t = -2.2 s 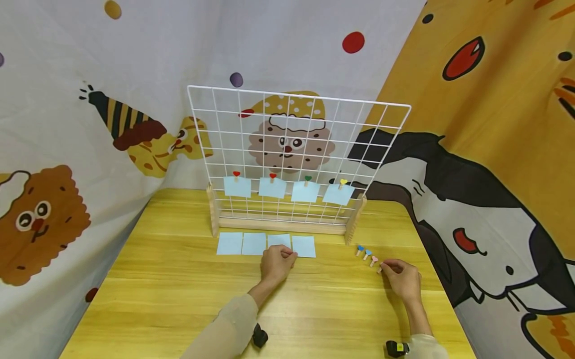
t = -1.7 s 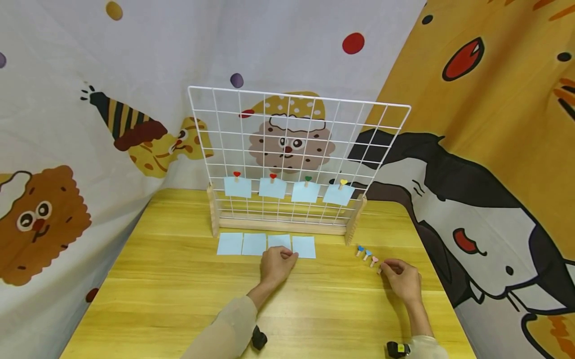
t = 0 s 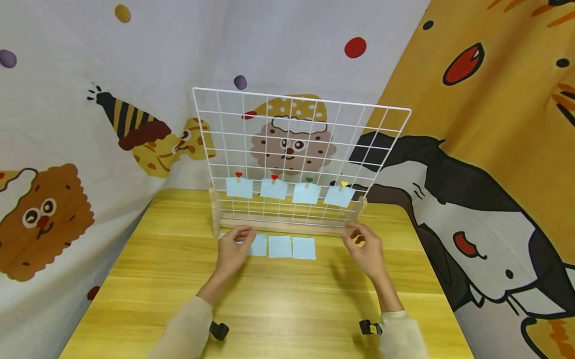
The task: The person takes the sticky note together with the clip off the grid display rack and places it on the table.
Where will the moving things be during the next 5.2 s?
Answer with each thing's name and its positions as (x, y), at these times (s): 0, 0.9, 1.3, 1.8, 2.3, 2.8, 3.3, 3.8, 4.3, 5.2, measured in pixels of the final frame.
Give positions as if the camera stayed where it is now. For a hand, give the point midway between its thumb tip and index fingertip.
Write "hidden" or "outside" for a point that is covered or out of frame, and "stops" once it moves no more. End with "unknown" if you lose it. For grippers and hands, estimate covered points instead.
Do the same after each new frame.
left hand: (255, 231) (229, 206) (229, 199) stops
right hand: (346, 231) (293, 213) (276, 205) (259, 195) (244, 185) (238, 181) stops

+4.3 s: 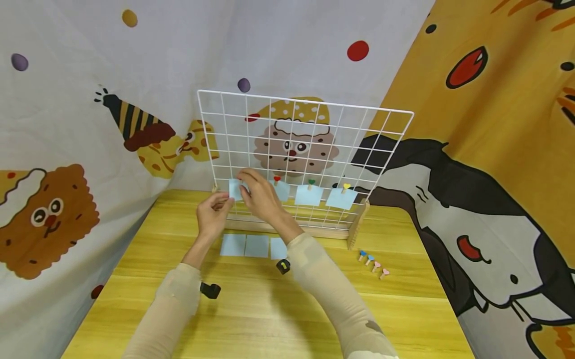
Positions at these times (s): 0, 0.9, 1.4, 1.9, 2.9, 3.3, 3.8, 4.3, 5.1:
light blue sticky note: (236, 189) (237, 190) (237, 190) (237, 191) (238, 190) (241, 194) (242, 199) (239, 210) (234, 234)
red heart clip: hidden (240, 181) (241, 182) (241, 182) (243, 181) (245, 184) (255, 191) (271, 206) (312, 230)
left hand: (231, 197) (232, 196) (232, 197) (231, 197) (232, 198) (233, 201) (232, 208) (228, 219) (221, 243)
right hand: (239, 180) (239, 179) (239, 179) (240, 179) (243, 177) (245, 181) (256, 192) (274, 206) (313, 229)

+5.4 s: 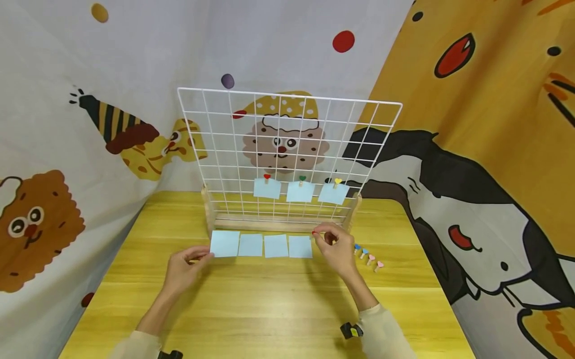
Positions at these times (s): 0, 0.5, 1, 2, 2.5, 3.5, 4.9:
light blue sticky note: (225, 243) (224, 262) (223, 270) stops
red heart clip: (314, 234) (333, 247) (349, 256) (351, 266) stops
left hand: (212, 254) (214, 272) (211, 279) (209, 281) (210, 281) (211, 282) (208, 268)
right hand: (315, 235) (334, 247) (351, 258) (356, 265) (356, 262) (356, 261) (354, 251)

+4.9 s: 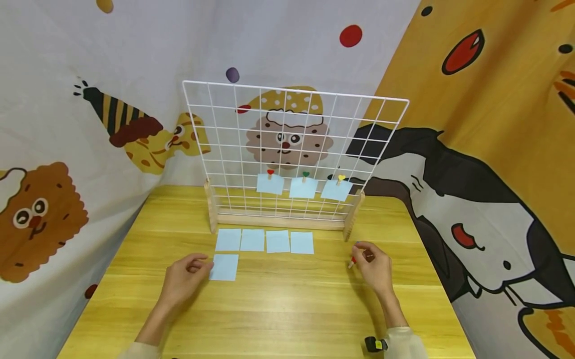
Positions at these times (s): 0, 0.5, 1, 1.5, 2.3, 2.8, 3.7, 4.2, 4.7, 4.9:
left hand: (211, 262) (226, 246) (237, 230) (245, 213) (253, 197) (256, 192) stops
right hand: (356, 248) (346, 235) (331, 224) (314, 212) (291, 197) (282, 190) (271, 177) stops

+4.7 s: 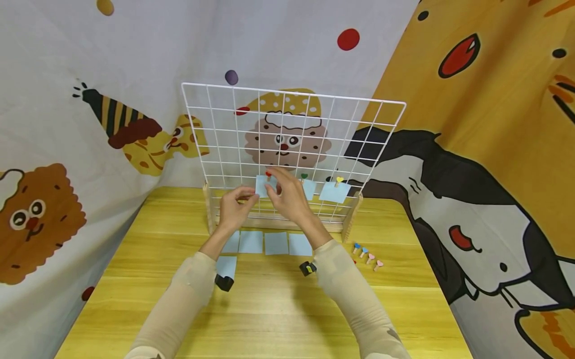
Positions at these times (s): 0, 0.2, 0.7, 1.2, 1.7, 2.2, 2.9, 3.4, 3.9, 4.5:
light blue sticky note: (264, 186) (263, 187) (264, 186) (265, 186) (265, 186) (266, 190) (264, 195) (260, 200) (254, 210) (250, 224)
red heart clip: (269, 175) (269, 176) (270, 179) (270, 179) (269, 177) (271, 176) (275, 183) (278, 191) (283, 200) (301, 214)
left hand: (258, 194) (258, 194) (259, 194) (259, 194) (259, 195) (258, 197) (254, 204) (249, 210) (244, 219) (239, 235)
right hand: (267, 177) (267, 177) (268, 178) (269, 178) (270, 176) (273, 175) (276, 182) (280, 192) (286, 201) (303, 216)

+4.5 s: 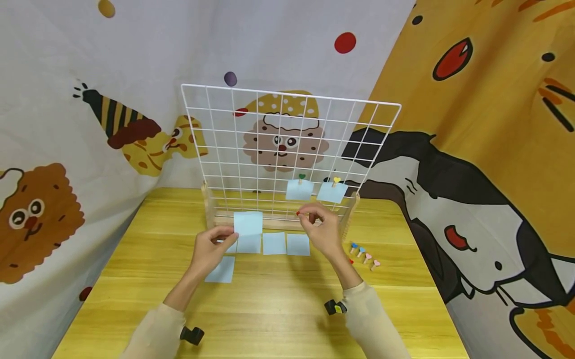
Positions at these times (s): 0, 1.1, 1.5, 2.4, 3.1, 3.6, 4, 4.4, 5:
light blue sticky note: (248, 223) (240, 246) (240, 256) (250, 267) stops
red heart clip: (298, 213) (332, 239) (340, 246) (355, 259) (360, 265) (356, 268) stops
left hand: (238, 234) (229, 257) (229, 268) (239, 279) stops
right hand: (300, 215) (335, 241) (344, 247) (359, 260) (364, 265) stops

